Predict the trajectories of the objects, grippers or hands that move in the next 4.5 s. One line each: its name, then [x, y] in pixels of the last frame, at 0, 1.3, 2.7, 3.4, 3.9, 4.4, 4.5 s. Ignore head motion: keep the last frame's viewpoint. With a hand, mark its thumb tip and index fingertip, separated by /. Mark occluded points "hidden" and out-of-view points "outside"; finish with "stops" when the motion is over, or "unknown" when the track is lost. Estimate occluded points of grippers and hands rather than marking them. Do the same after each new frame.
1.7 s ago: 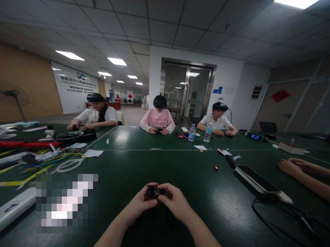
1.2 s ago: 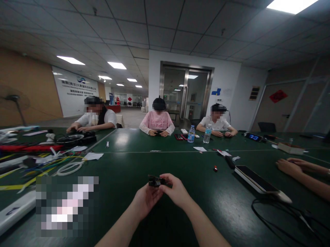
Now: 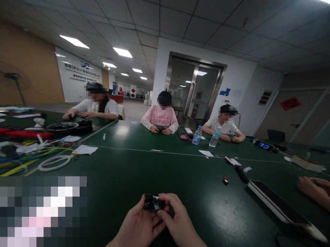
tiny USB receiver: hidden hidden [179, 188] [157, 206] hidden hidden hidden
right hand: [163, 215]/[158, 200] [159, 217]/[154, 208] [183, 188]/[181, 183] [160, 212]/[155, 205] [156, 216]/[151, 207] [160, 217]/[156, 199] [161, 218]/[156, 199]

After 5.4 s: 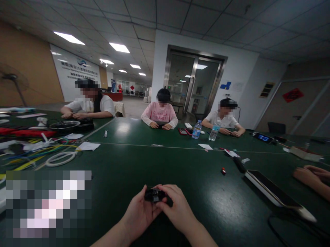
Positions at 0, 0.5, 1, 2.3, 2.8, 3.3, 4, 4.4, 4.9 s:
right hand: [161, 205]/[156, 188] [161, 205]/[156, 188] [161, 205]/[156, 189] [161, 205]/[155, 190] [161, 205]/[155, 189] [162, 200]/[158, 186] [161, 202]/[156, 194] stops

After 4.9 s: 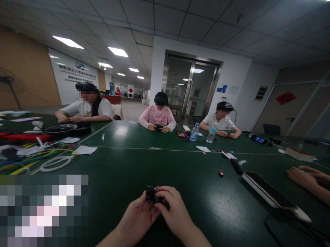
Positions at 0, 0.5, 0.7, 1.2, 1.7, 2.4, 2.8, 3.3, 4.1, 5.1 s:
tiny USB receiver: hidden [164, 188] [172, 183] [182, 182] [179, 181] [162, 190] hidden hidden hidden hidden
left hand: [150, 191]/[156, 190] [148, 190]/[157, 188] [148, 191]/[157, 187] [148, 190]/[155, 186] [148, 190]/[156, 186] [149, 191]/[158, 190] [150, 191]/[156, 193] [151, 189]/[160, 191] [158, 204]/[157, 186] [153, 213]/[155, 194]
right hand: [160, 205]/[155, 198] [165, 193]/[165, 187] [173, 186]/[172, 181] [184, 180]/[183, 177] [181, 182]/[181, 178] [163, 196]/[162, 188] [157, 208]/[151, 200] [161, 207]/[155, 192] [163, 203]/[158, 190] [157, 211]/[153, 201]

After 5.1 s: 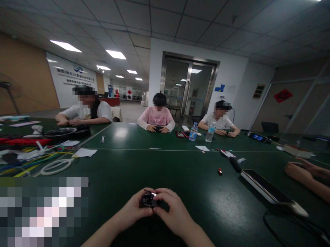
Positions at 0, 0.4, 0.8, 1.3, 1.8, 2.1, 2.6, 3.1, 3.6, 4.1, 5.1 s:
tiny USB receiver: hidden hidden hidden hidden hidden hidden [163, 190] [178, 178] [167, 184] [157, 198] hidden
right hand: [157, 210]/[153, 200] [156, 211]/[153, 201] [157, 211]/[153, 201] [157, 210]/[154, 201] [157, 209]/[152, 201] [157, 209]/[152, 201] [163, 194]/[162, 188] [180, 177]/[179, 175] [169, 185]/[168, 180] [157, 204]/[154, 197] [155, 209]/[152, 199]

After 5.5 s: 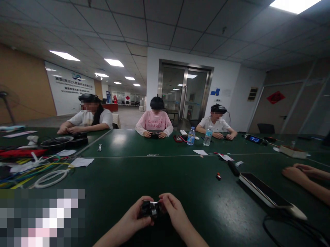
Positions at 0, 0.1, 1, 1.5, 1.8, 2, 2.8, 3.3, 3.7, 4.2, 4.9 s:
small black wireless mouse: [153, 209] [152, 208] [151, 207] [153, 204] [153, 203] [152, 208] [153, 207] [152, 209] [152, 209] stops
left hand: [151, 219]/[154, 203] [151, 218]/[153, 202] [154, 217]/[155, 199] [157, 216]/[158, 197] [158, 212]/[157, 198] [156, 220]/[158, 201] [157, 222]/[159, 202] [156, 223]/[160, 203] [157, 223]/[159, 203] [155, 220]/[157, 201] [155, 220]/[158, 201]
right hand: [162, 197]/[158, 199] [160, 199]/[157, 200] [160, 199]/[157, 199] [158, 209]/[156, 202] [158, 208]/[157, 201] [158, 212]/[156, 206] [157, 216]/[155, 209] [157, 219]/[154, 210] [158, 219]/[154, 212] [163, 204]/[162, 197] [182, 188]/[179, 186]

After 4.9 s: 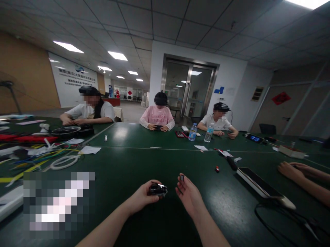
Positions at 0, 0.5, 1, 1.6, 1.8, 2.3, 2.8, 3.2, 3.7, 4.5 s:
tiny USB receiver: [182, 178] [164, 187] hidden hidden hidden hidden hidden hidden hidden hidden
right hand: [184, 176]/[181, 175] [165, 192]/[162, 185] [162, 194]/[159, 189] [163, 191]/[159, 187] [163, 189]/[160, 183] [161, 194]/[162, 185] [160, 194]/[161, 188] [161, 194]/[160, 189] [162, 190]/[161, 187] [162, 197]/[158, 190]

